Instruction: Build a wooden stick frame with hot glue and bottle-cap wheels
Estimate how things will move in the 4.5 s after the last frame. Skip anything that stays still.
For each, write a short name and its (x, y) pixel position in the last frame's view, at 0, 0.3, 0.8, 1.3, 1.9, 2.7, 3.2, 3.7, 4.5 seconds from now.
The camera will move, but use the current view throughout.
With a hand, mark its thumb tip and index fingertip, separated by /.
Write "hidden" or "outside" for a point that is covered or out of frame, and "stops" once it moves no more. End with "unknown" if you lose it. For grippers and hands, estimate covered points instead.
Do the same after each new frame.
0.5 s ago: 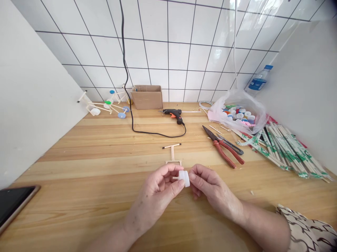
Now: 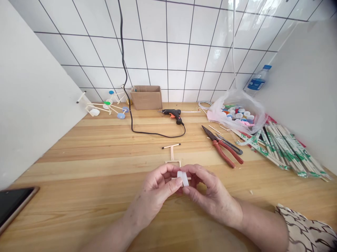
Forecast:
left hand: (184, 177)/(186, 174) (185, 179)/(186, 176) (186, 180)/(185, 179) (186, 183)/(186, 181) (188, 184)/(188, 181) (188, 185)/(187, 181) (188, 181)/(189, 180) (189, 182)/(188, 182) (190, 184)/(187, 183)
right hand: (184, 190)/(178, 173) (184, 189)/(180, 176) (184, 189)/(181, 182) (184, 191)/(183, 182) (184, 192)/(185, 184) (182, 194)/(182, 181) (182, 193)/(180, 180) (181, 193)/(183, 187) (184, 192)/(184, 188)

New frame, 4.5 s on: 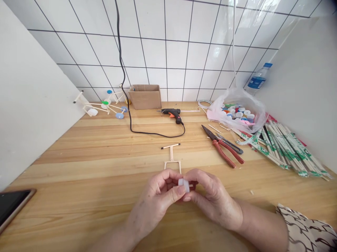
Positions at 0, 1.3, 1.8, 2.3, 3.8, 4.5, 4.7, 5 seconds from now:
white bottle-cap wheel with wooden axle: (184, 185) (184, 181) stops
left hand: (190, 186)/(187, 185) (185, 181)/(189, 176) (186, 185)/(188, 169) (187, 184)/(191, 171) (182, 184)/(189, 172) (179, 186)/(185, 172) (180, 185)/(185, 171) (181, 186)/(187, 172)
right hand: (183, 194)/(183, 189) (183, 192)/(182, 181) (185, 188)/(182, 177) (185, 186)/(184, 178) (185, 183)/(182, 179) (184, 184)/(180, 176) (184, 185)/(180, 175) (185, 187)/(177, 170)

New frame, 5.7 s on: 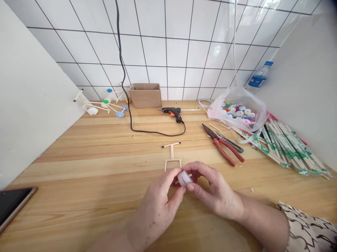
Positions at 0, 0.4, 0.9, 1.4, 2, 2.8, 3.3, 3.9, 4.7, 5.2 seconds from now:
white bottle-cap wheel with wooden axle: (184, 178) (185, 179) (185, 180) (186, 181) (186, 182) (186, 181) (186, 178) (186, 179) (187, 181) (186, 186)
left hand: (184, 186)/(187, 173) (183, 184)/(187, 174) (188, 184)/(189, 178) (187, 186)/(187, 179) (186, 188)/(188, 180) (182, 185)/(186, 177) (183, 183)/(188, 179) (184, 184)/(188, 175) (180, 189)/(188, 179) (178, 194)/(183, 182)
right hand: (187, 185)/(182, 174) (187, 187)/(184, 177) (188, 188)/(186, 180) (189, 188)/(186, 181) (188, 189)/(187, 182) (187, 192)/(189, 179) (188, 189)/(188, 177) (191, 189)/(188, 175) (187, 188)/(184, 179) (184, 192)/(185, 181)

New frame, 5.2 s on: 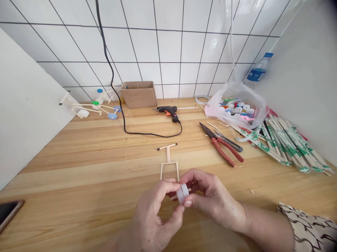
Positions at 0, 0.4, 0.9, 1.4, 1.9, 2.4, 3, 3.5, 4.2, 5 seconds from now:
left hand: (175, 201)/(180, 189) (179, 195)/(183, 189) (181, 195)/(185, 185) (181, 199)/(185, 190) (182, 197)/(186, 183) (183, 195)/(188, 185) (182, 196)/(190, 183) (184, 197)/(189, 185) (182, 199)/(187, 185) (186, 199)/(193, 196)
right hand: (180, 202)/(181, 188) (182, 205)/(182, 188) (183, 196)/(180, 188) (183, 197)/(181, 191) (184, 183)/(182, 190) (184, 182)/(181, 193) (184, 187)/(181, 193) (186, 192)/(181, 195) (186, 192)/(179, 194) (186, 189)/(180, 198)

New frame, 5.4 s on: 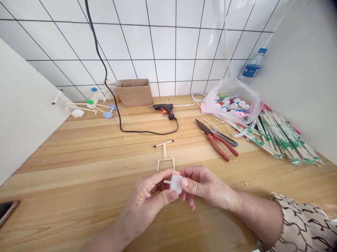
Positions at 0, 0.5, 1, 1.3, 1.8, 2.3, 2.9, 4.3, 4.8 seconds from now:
white bottle-cap wheel with wooden axle: (176, 184) (176, 188) (177, 188) (177, 189) (178, 186) (178, 183) (174, 177) (171, 183) (175, 178)
left hand: (181, 190)/(188, 182) (181, 197)/(187, 184) (179, 193)/(186, 178) (179, 196)/(186, 181) (178, 191)/(185, 176) (178, 189)/(183, 173) (173, 185)/(174, 171) (172, 190)/(175, 181) (165, 179)/(171, 182)
right hand: (180, 181)/(178, 191) (179, 186)/(177, 196) (178, 184)/(176, 194) (178, 187)/(177, 195) (179, 181)/(177, 192) (180, 179)/(175, 188) (183, 176)/(184, 177) (178, 184)/(179, 187) (182, 177)/(184, 183)

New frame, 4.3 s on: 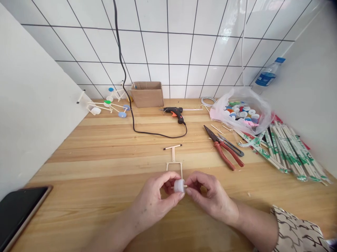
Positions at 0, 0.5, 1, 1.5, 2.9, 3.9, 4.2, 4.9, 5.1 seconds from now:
white bottle-cap wheel with wooden axle: (180, 186) (183, 183) (185, 184) (184, 181) (186, 187) (187, 192) (187, 190) (183, 185) (182, 188)
left hand: (181, 193)/(184, 185) (175, 183)/(180, 186) (174, 186)/(179, 191) (171, 186)/(178, 186) (173, 191)/(180, 195) (181, 190)/(176, 207) (182, 188)/(177, 202) (177, 182)/(171, 197) (177, 184)/(170, 198)
right hand: (186, 188)/(186, 191) (190, 182)/(191, 188) (185, 199)/(183, 173) (191, 185)/(188, 177) (183, 196)/(178, 183) (185, 200)/(181, 197) (184, 199)/(179, 192) (189, 184)/(189, 191) (188, 187)/(189, 196)

